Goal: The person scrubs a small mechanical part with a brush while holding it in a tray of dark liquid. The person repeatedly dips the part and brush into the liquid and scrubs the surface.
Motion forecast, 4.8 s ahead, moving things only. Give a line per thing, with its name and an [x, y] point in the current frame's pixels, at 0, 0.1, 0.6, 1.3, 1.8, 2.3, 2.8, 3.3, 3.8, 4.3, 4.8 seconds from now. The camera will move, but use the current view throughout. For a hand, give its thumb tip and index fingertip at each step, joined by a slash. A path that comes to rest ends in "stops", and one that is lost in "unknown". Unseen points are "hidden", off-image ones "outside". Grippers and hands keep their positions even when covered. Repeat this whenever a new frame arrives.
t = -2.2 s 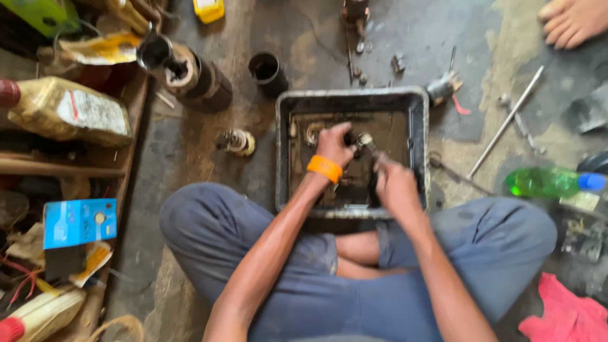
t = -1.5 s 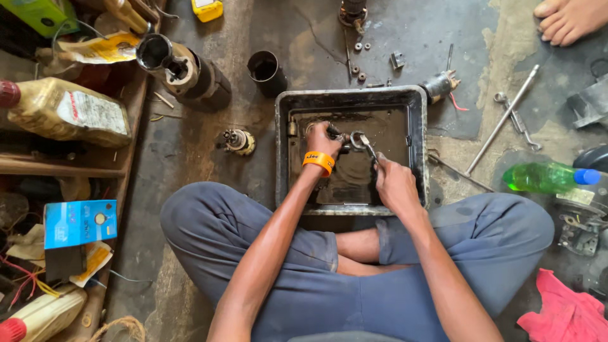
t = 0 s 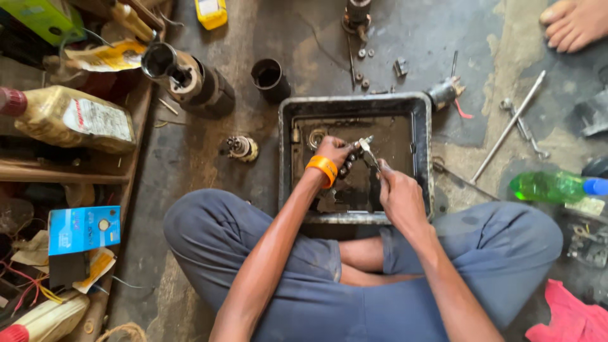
toothbrush with white bristles: [373, 159] [379, 144] [401, 143] [387, 162] [370, 148] [373, 145] [373, 158] [377, 151] [377, 150] [377, 158] [387, 151]
small metal mechanical part: [352, 154] [354, 152] [368, 163] [353, 145] [359, 140] [359, 150] [359, 157] [359, 149] [362, 150] stops
left hand: [360, 140]/[353, 153] [359, 138]/[355, 152] [369, 165]/[362, 155] [353, 139]/[345, 134] [358, 140]/[352, 143] [361, 146]/[354, 142] [360, 147]/[353, 139] [362, 146]/[356, 140] stops
right hand: [386, 170]/[382, 164] [387, 167]/[384, 153] [405, 159]/[407, 147] [397, 172]/[396, 163] [381, 168]/[375, 156] [383, 171]/[379, 162] [383, 170]/[380, 157] [385, 169]/[381, 163] [382, 171]/[378, 160] [387, 173]/[383, 165] [391, 175]/[387, 168]

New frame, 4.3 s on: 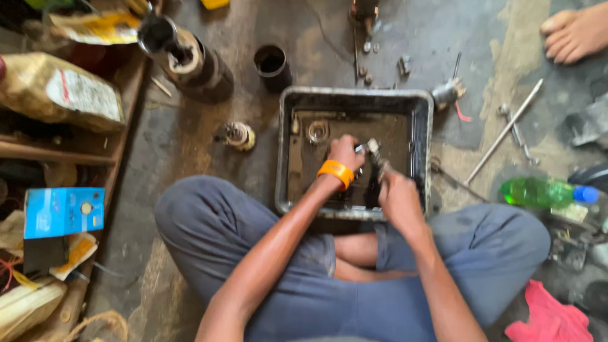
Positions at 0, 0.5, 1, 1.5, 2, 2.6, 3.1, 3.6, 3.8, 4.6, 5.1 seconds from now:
toothbrush with white bristles: [379, 160] [389, 154] [384, 163] [385, 156] [372, 162] [383, 158] [400, 156] [381, 160] [369, 160] [372, 158] [383, 160]
left hand: [362, 151]/[356, 142] [363, 151]/[358, 142] [362, 152]/[356, 141] [363, 152]/[357, 142] [362, 146]/[356, 140] [361, 150]/[355, 142] [359, 159]/[352, 154] [356, 160]/[349, 129] [360, 162]/[349, 135] [359, 157]/[354, 142] [357, 152]/[354, 129]
right hand: [388, 176]/[384, 168] [391, 178]/[387, 171] [387, 176]/[385, 166] [386, 177]/[386, 167] [384, 177]/[381, 166] [387, 177]/[383, 173] [403, 177]/[400, 172] [387, 182]/[381, 174] [382, 181]/[376, 167] [384, 181]/[377, 162] [388, 177]/[384, 169]

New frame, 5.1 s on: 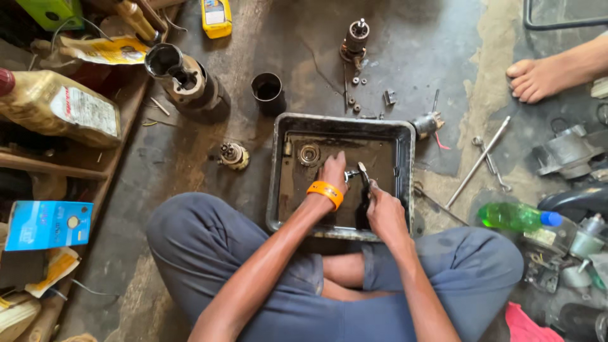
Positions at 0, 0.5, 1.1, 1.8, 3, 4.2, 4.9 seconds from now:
toothbrush with white bristles: [367, 180] [355, 182] [356, 181] [359, 174] [366, 190] [354, 179] [360, 169]
small metal mechanical part: [350, 175] [347, 176] [347, 174] [350, 170] [344, 157] [347, 167] [348, 163]
left hand: [342, 173]/[340, 151] [340, 175]/[341, 158] [341, 174]/[341, 158] [339, 173]/[341, 160] [334, 156]/[337, 151] [338, 167]/[338, 141] [338, 167]/[338, 142]

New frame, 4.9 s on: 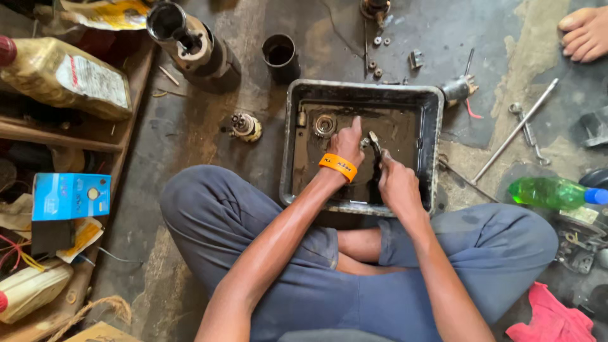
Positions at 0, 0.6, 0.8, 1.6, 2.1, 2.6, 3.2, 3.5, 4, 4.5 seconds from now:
toothbrush with white bristles: [379, 149] [381, 151] [382, 152] [385, 179] [378, 169] [373, 166] [374, 161] [384, 153] [380, 155] [371, 166]
small metal mechanical part: [366, 143] [366, 144] [365, 145] [366, 157] [368, 149] [365, 156] [366, 154] [367, 147] [366, 151] [365, 152]
left hand: [355, 147]/[355, 119] [353, 149]/[356, 124] [353, 150]/[354, 122] [365, 164]/[358, 139] [356, 160]/[357, 144] [363, 161]/[355, 131] [363, 162]/[354, 141] [359, 157]/[356, 140] [363, 161]/[355, 141] [359, 155]/[356, 140]
right hand: [385, 173]/[380, 169] [385, 175]/[380, 172] [384, 176]/[378, 174] [394, 193]/[393, 177] [389, 181]/[385, 170] [385, 176]/[380, 166] [388, 173]/[382, 172] [388, 175]/[383, 174] [385, 171]/[381, 166] [379, 177]/[377, 176]

